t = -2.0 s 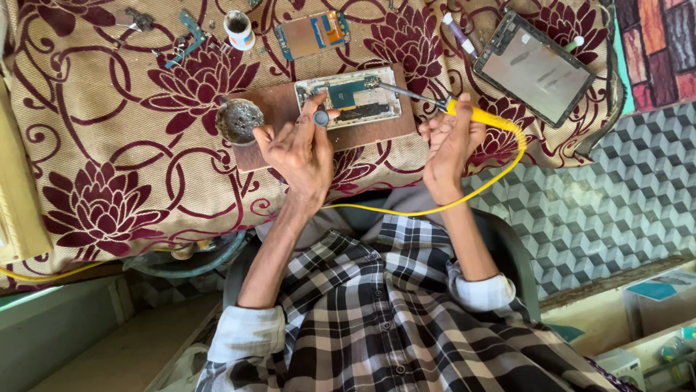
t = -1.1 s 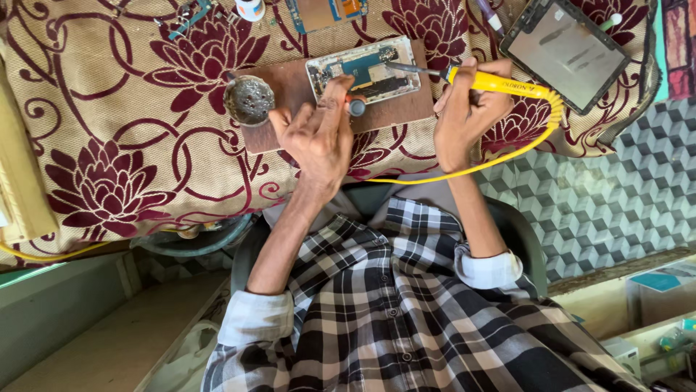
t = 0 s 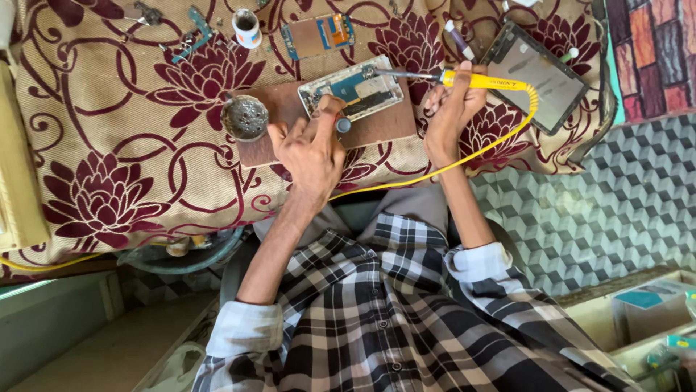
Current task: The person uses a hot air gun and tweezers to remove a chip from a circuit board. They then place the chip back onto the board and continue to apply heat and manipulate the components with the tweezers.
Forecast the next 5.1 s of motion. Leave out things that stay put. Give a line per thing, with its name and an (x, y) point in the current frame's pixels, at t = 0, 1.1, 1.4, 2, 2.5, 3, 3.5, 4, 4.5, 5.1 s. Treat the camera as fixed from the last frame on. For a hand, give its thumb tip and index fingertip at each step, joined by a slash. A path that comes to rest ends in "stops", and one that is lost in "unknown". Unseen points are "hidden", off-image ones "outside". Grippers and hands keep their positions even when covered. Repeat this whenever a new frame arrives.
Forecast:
yellow soldering iron: (452, 78) (444, 89) (436, 76) (443, 70) (443, 74) (445, 76) (444, 75) (442, 79) (433, 83) (434, 90)
red screwdriver with gray cap: (343, 123) (339, 132) (327, 126) (314, 74) (303, 83) (297, 81) (294, 81) (298, 84) (326, 97) (302, 86)
opened white phone with circuit board: (351, 93) (354, 101) (352, 105) (365, 105) (360, 106) stops
left hand: (324, 131)/(332, 95) (328, 143)/(333, 106) (323, 130)/(331, 109) (319, 98)/(315, 68) (308, 110)/(311, 75) (303, 114)/(304, 83) (302, 113)/(304, 85) (303, 109)/(308, 88) (314, 119)/(327, 102) (303, 112)/(307, 92)
right hand: (467, 65)/(456, 79) (451, 71)/(452, 91) (444, 58)/(449, 80) (444, 54)/(450, 73) (446, 59)/(452, 74) (446, 60)/(452, 76) (448, 59)/(453, 75) (444, 62)/(450, 80) (436, 70)/(443, 86) (433, 77)/(443, 93)

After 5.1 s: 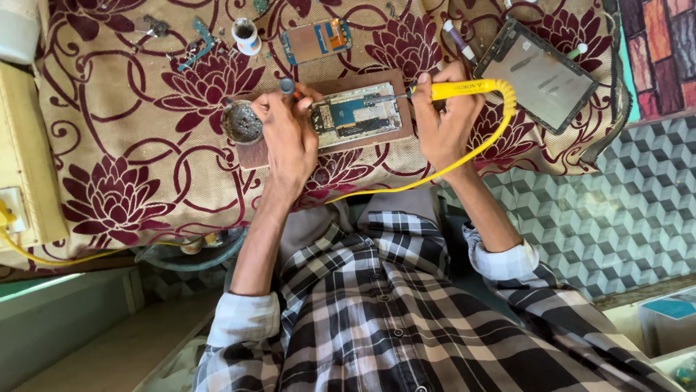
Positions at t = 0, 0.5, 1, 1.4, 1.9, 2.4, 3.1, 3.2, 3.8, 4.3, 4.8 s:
yellow soldering iron: (423, 93) (422, 103) (463, 106) (444, 113) (450, 109) (418, 114) (408, 127) (408, 127) (406, 129) (460, 101) (428, 113)
red screwdriver with gray cap: (293, 90) (300, 99) (303, 99) (307, 105) (310, 106) (304, 100) (304, 102) (304, 103) (303, 102) (305, 101) (299, 99)
left hand: (295, 115)/(297, 97) (298, 125)/(303, 106) (301, 122)/(304, 107) (303, 119)/(307, 101) (301, 122)/(307, 105) (300, 112)/(304, 102) (305, 117)/(307, 107) (305, 116)/(307, 108) (303, 113)/(303, 110) stops
right hand: (422, 79)/(432, 95) (424, 91)/(433, 104) (479, 98)/(475, 100) (455, 109)/(455, 110) (461, 103)/(460, 104) (426, 108)/(422, 109) (421, 121)/(419, 119) (420, 122)/(418, 121) (416, 123)/(417, 121) (484, 99)/(466, 95) (445, 107)/(434, 103)

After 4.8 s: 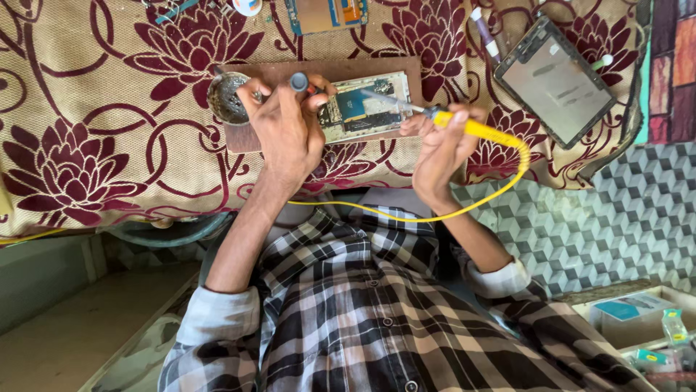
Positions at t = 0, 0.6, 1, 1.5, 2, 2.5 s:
yellow soldering iron: (445, 119) (437, 130) (439, 137) (437, 104) (427, 116) (422, 118)
left hand: (305, 94)/(308, 94) (305, 97)/(306, 94) (306, 93)/(310, 87) (307, 94)/(313, 85) (307, 94)/(321, 84) (311, 95)/(320, 86)
right hand: (465, 115)/(453, 107) (451, 130)/(446, 126) (455, 140)/(450, 132) (456, 99)/(445, 97) (444, 112)/(434, 110) (436, 111)/(428, 110)

